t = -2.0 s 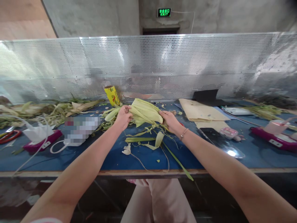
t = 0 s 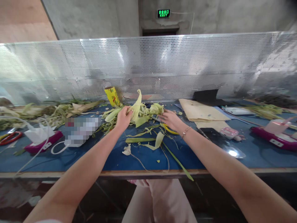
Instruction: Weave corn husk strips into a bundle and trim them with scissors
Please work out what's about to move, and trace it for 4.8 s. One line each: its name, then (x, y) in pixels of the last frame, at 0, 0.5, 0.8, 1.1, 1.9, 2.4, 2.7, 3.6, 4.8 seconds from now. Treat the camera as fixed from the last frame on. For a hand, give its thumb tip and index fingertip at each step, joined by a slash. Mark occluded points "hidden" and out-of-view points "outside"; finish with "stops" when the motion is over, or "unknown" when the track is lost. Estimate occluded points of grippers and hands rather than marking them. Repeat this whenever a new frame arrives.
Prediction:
pale green corn husk leaf: (136, 107) (130, 103) (107, 100) (133, 98) (147, 113) (148, 116) (151, 131) (151, 118) (145, 130)
narrow corn husk strip: hidden hidden hidden hidden hidden hidden hidden (135, 119) (127, 114)
left hand: (133, 112)/(132, 110) (126, 106)/(126, 107) (108, 105)/(108, 106) (129, 108)/(130, 107) (139, 115)/(141, 116) (141, 114)/(138, 110) (148, 122)/(146, 106) (128, 107)/(128, 110) (129, 110)/(126, 106)
right hand: (162, 112)/(161, 111) (161, 112)/(160, 110) (169, 108)/(167, 108) (162, 115)/(160, 113) (154, 117)/(159, 121) (152, 115)/(158, 122) (152, 115)/(152, 117) (160, 109)/(161, 112) (153, 118)/(152, 115)

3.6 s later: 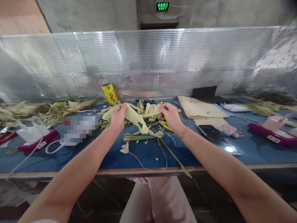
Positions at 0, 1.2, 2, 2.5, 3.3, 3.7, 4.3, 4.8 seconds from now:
pale green corn husk leaf: (149, 116) (143, 128) (147, 134) (153, 134) (147, 135) (148, 136) (149, 139) (147, 141)
narrow corn husk strip: (133, 117) (125, 112) (120, 115) stops
left hand: (126, 105)/(126, 108) (127, 108)/(123, 103) (147, 117)/(143, 117) (145, 119)/(145, 117) (147, 119)/(146, 119) (146, 119)/(145, 117) (147, 122)/(146, 121) (147, 121)/(145, 119)
right hand: (158, 106)/(160, 109) (151, 116)/(150, 112) (148, 118)/(149, 116) (148, 117)/(149, 117) (147, 119)/(146, 118) (148, 118)/(147, 117) (147, 121)/(148, 120) (147, 121)/(147, 121)

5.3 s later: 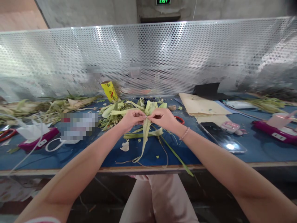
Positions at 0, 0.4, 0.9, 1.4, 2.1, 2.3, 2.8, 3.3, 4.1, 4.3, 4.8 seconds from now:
pale green corn husk leaf: (146, 134) (147, 135) (147, 136) (150, 136) (151, 139) (151, 138) (150, 139) (151, 143) (149, 136) (152, 134) (153, 137)

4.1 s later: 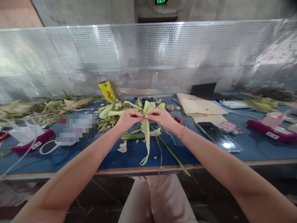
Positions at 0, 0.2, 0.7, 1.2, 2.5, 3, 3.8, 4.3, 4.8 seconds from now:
right hand: (145, 117)/(145, 117) (146, 116)/(147, 117) (146, 119)/(148, 117) (147, 118)/(147, 117) (149, 120)/(147, 121) (147, 120)/(146, 121) (150, 117)/(145, 117) (152, 116)/(146, 116) (149, 117)/(145, 118)

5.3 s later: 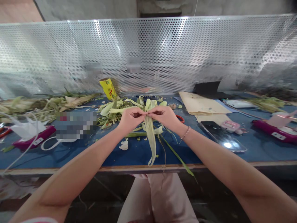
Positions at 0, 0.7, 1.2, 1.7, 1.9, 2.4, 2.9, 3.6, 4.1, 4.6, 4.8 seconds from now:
pale green corn husk leaf: (151, 136) (149, 135) (150, 130) (149, 130) (150, 130) (147, 133) (148, 136) (143, 137) (145, 140) stops
left hand: (146, 116)/(146, 116) (148, 117)/(144, 114) (138, 107)/(134, 100) (111, 103)/(104, 103) (114, 98)/(110, 95) (148, 117)/(146, 116) (146, 118)/(145, 116) (147, 117)/(144, 118) (147, 121)/(142, 120) stops
right hand: (148, 115)/(147, 115) (148, 116)/(147, 115) (149, 114)/(149, 113) (149, 116)/(149, 114) (149, 115)/(149, 113) (147, 116)/(146, 115) (147, 117)/(146, 117) (147, 117)/(145, 120) (146, 121)/(146, 121) (146, 120)/(146, 120) (145, 118)/(145, 120)

